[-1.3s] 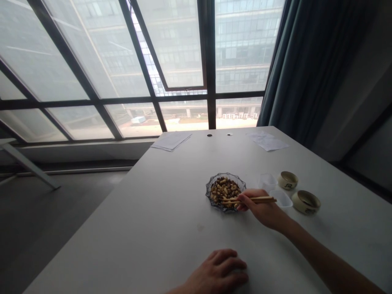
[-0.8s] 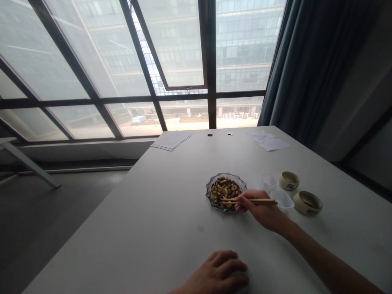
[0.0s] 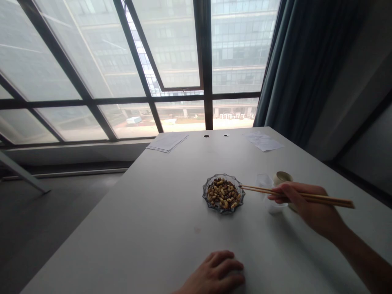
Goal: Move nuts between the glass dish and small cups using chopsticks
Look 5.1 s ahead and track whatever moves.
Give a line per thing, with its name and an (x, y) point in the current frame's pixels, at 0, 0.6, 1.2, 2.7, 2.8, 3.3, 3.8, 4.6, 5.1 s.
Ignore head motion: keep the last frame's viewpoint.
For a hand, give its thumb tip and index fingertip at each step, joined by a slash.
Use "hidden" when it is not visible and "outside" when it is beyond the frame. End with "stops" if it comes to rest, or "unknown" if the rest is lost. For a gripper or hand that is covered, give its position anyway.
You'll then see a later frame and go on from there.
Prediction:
pair of wooden chopsticks: (295, 196) (389, 242) (319, 212) (369, 216) (377, 228) (382, 240) (292, 209) (248, 208) (248, 211)
right hand: (281, 186)/(275, 190) (376, 221)/(364, 224) (308, 200)/(297, 202) (387, 209)/(363, 212) (391, 218)/(368, 221) (375, 224)/(358, 224) (281, 198)/(271, 203) (238, 200)/(235, 210) (239, 202)/(233, 210)

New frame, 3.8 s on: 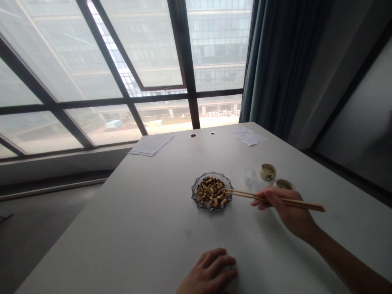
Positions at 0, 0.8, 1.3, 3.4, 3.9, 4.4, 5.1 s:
pair of wooden chopsticks: (274, 199) (236, 203) (236, 206) (232, 195) (232, 197) (232, 197) (290, 186)
right hand: (264, 190)/(256, 196) (226, 198)/(223, 207) (226, 199)/(221, 208) (221, 191)/(224, 204) (220, 191)/(222, 203) (220, 192)/(221, 205) (268, 174)/(264, 180)

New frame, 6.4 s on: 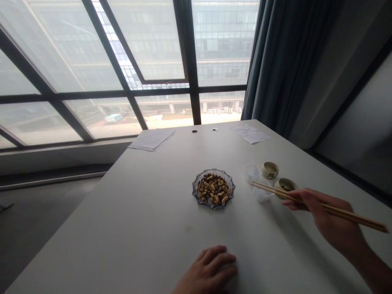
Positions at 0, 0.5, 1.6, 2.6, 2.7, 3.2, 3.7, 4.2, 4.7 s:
pair of wooden chopsticks: (317, 206) (238, 201) (336, 199) (311, 211) (276, 208) (237, 199) (237, 197) (333, 195) (355, 213)
right hand: (298, 193)/(292, 195) (226, 196)/(226, 207) (342, 191)/(331, 195) (299, 199)/(288, 200) (268, 199)/(258, 204) (226, 195)/(226, 208) (229, 189)/(226, 197) (340, 186)/(328, 191) (356, 203)/(346, 207)

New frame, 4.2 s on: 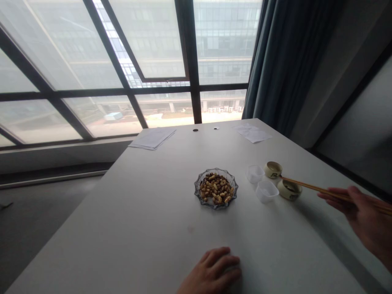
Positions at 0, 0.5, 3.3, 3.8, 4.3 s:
pair of wooden chopsticks: (338, 195) (361, 214) (301, 169) hidden hidden
right hand: (346, 186)/(333, 191) (362, 204)/(352, 207) (274, 159)/(269, 166) unknown

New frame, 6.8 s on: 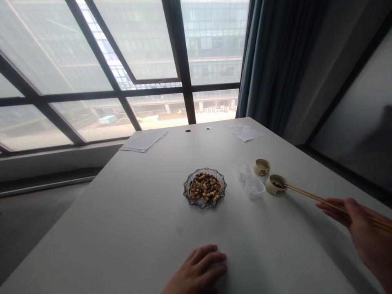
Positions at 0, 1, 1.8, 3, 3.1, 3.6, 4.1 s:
pair of wooden chopsticks: (339, 208) (223, 188) (228, 187) (250, 175) (269, 172) (338, 204) hidden
right hand: (342, 197)/(330, 201) (208, 184)/(212, 197) (214, 186)/(219, 196) (233, 168)/(233, 176) (251, 162)/(249, 172) (336, 191)/(330, 199) unknown

